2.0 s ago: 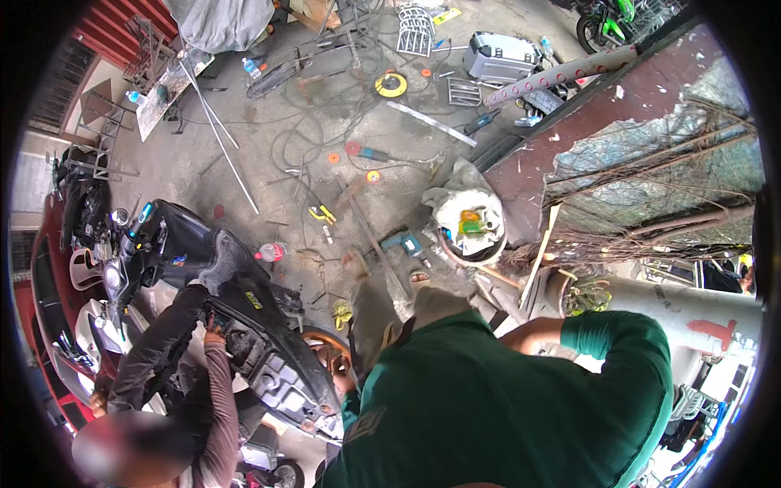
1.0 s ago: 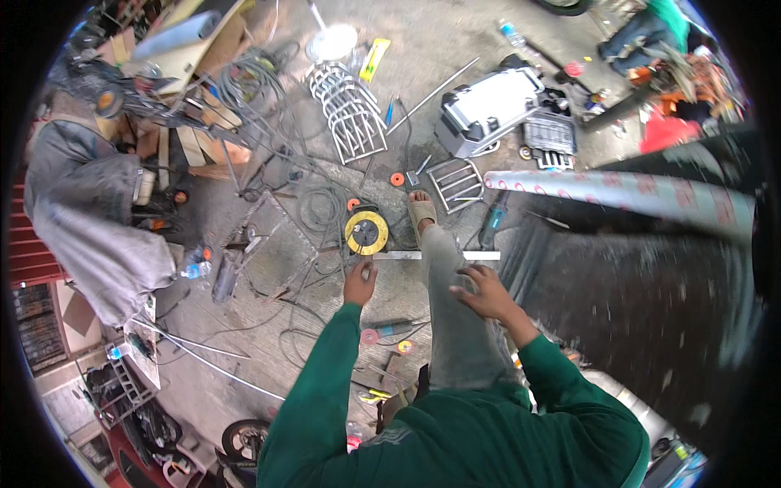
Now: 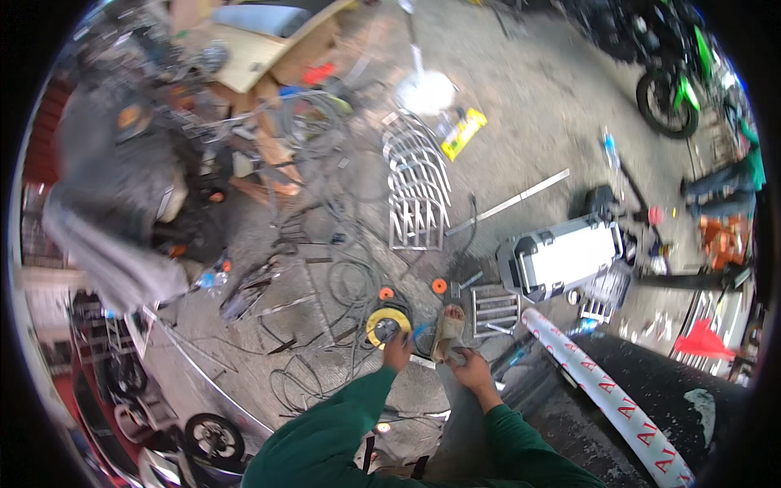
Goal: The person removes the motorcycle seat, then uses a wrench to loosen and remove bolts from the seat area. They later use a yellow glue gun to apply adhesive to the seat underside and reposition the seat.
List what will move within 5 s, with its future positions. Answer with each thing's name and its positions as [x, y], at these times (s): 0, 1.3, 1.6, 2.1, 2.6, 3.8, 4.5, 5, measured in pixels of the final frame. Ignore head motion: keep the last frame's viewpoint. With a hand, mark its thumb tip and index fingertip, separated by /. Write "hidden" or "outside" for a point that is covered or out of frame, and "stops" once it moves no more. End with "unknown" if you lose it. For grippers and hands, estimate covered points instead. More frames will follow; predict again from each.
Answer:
blue-handled screwdriver: [417, 332] outside outside outside [327, 460] hidden [335, 479] [335, 479]
T-handle socket wrench: hidden hidden outside outside outside hidden [325, 485] outside
crumpled strip of brown packing tape: hidden [328, 481] [328, 481] [328, 481] [328, 481] hidden hidden outside
left hand: [411, 337]/[407, 333] outside outside outside outside outside stops
right hand: [449, 358]/[457, 349] [390, 449]/[401, 435] [351, 485]/[362, 481] outside [336, 462]/[332, 451] [348, 479]/[347, 477] [324, 476]/[321, 472] outside

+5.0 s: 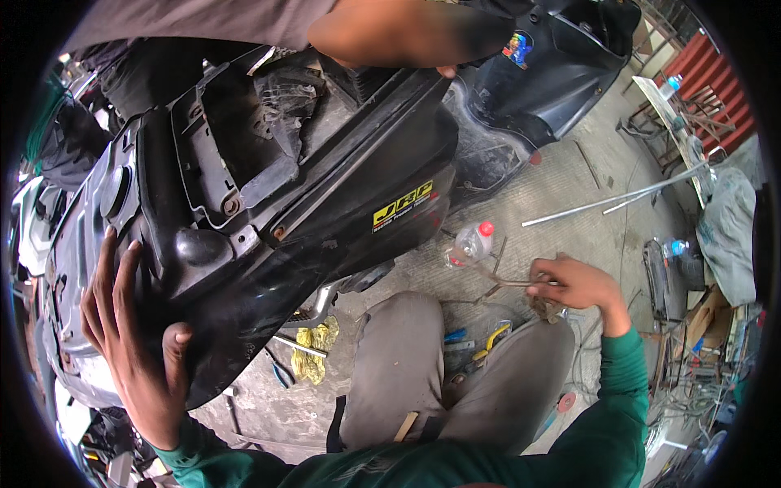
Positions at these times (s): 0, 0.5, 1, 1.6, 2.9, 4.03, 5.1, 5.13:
T-handle socket wrench: [519, 283] [553, 267] [398, 18] [411, 6] [602, 71] hidden hidden hidden
crumpled strip of brown packing tape: [545, 307] [502, 307] [498, 232] [480, 116] [525, 189] [650, 462] hidden hidden
left hand: [186, 321]/[125, 248] [203, 334]/[132, 247] [208, 331]/[131, 244] [214, 341]/[132, 245] [231, 304]/[166, 231] [243, 293]/[225, 234] [661, 421]/[655, 410] [660, 424]/[654, 413]
right hand: [534, 294]/[541, 284] [560, 268]/[563, 257] outside outside [581, 109]/[575, 101] outside unknown

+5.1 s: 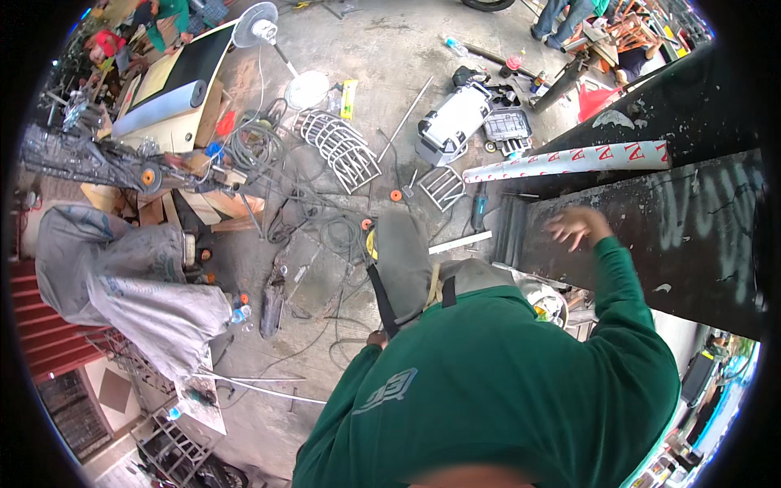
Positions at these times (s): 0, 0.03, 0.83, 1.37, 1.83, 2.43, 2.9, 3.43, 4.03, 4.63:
left hand: [379, 322]/[379, 331] [378, 315]/[377, 324] [271, 175]/[269, 172] [369, 8]/[371, 7] [336, 11]/[326, 21] outside outside outside outside outside
right hand: [549, 229]/[546, 227] [561, 213]/[558, 212] [427, 223]/[432, 226] [455, 115]/[457, 120] outside [454, 24]/[447, 27] [469, 17]/[474, 23] outside outside outside

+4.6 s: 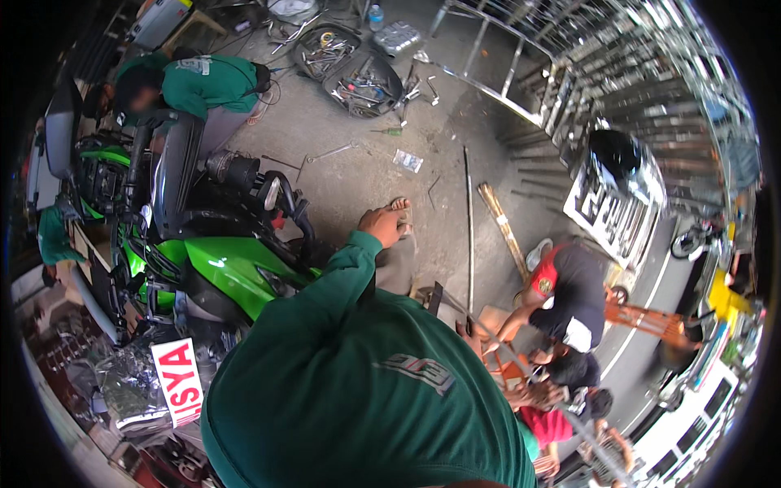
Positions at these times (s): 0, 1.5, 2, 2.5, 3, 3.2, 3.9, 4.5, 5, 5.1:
long silver combination wrench: hidden [360, 99] [360, 99] [360, 99] [360, 99] [366, 96] [357, 58] [394, 117] stops
left hand: [405, 228]/[400, 218] [372, 124]/[355, 135] [375, 115]/[372, 128] [372, 118]/[368, 121] [361, 117]/[359, 121] [365, 115]/[363, 118] [377, 120]/[375, 125] [375, 124]/[372, 128] [362, 116]/[360, 118] [358, 112]/[357, 114]
right hand: [460, 321]/[470, 315] [443, 139]/[450, 137] [450, 116]/[455, 109] [393, 106]/[395, 107] [392, 112]/[395, 113] [384, 99]/[387, 101] [368, 53]/[370, 55] [398, 112]/[399, 113] [371, 117]/[374, 119] [369, 116]/[373, 119]

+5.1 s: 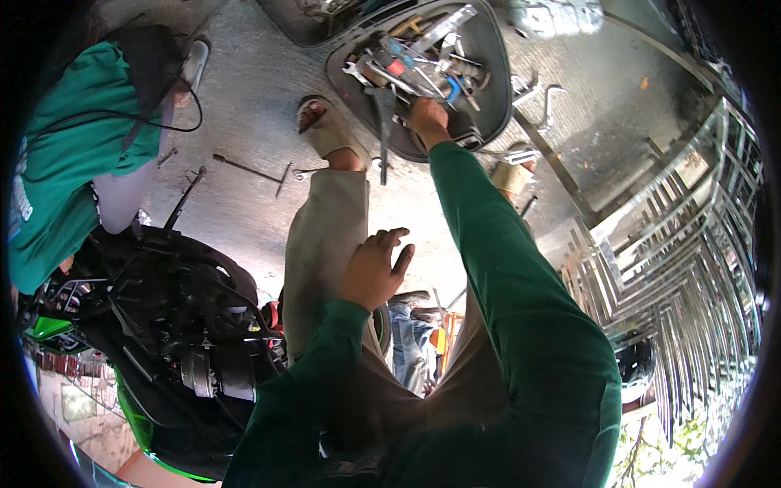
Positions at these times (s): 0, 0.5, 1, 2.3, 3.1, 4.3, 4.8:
small silver wrench: [394, 82] [401, 84] [574, 248] [379, 441] [297, 362] hidden [156, 376]
left hand: [412, 250]/[406, 234] [415, 244]/[406, 224] [512, 331]/[503, 312] [416, 425]/[413, 420] [403, 401]/[403, 399] [218, 402]/[217, 401] [220, 393]/[221, 392]
right hand: [415, 108]/[419, 110] [418, 115]/[422, 109] [592, 221]/[585, 208] [380, 428]/[378, 422] [294, 352]/[296, 349] [196, 343]/[197, 340] [162, 379]/[161, 377]

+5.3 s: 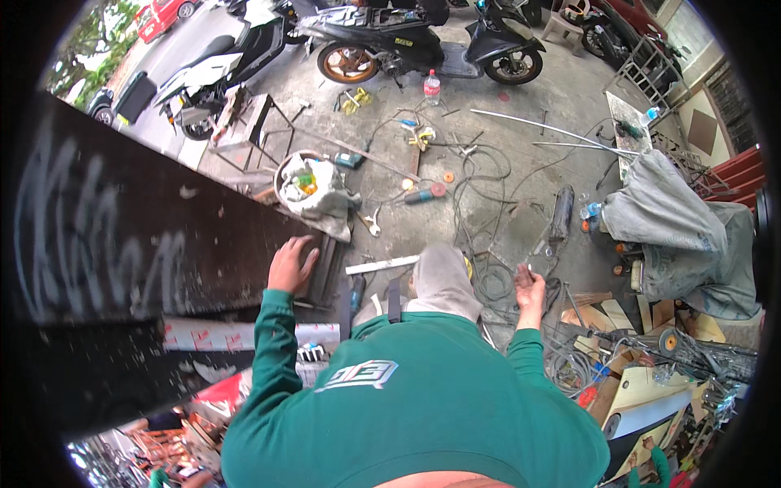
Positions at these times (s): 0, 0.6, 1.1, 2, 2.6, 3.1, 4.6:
small silver wrench: [528, 271] [434, 97] [402, 60] [419, 28] [425, 32] [420, 27] [410, 47]
left hand: [319, 256]/[312, 242] [319, 111]/[317, 108] [316, 57]/[316, 58] [423, 20]/[425, 20] [419, 19]/[423, 17] [417, 24]/[422, 22] [423, 28]/[426, 28]
right hand: [533, 272]/[530, 265] [426, 100]/[427, 104] [403, 56]/[399, 58] [417, 28]/[411, 31] [425, 31]/[427, 35] [418, 26]/[412, 32] [406, 45]/[399, 49]

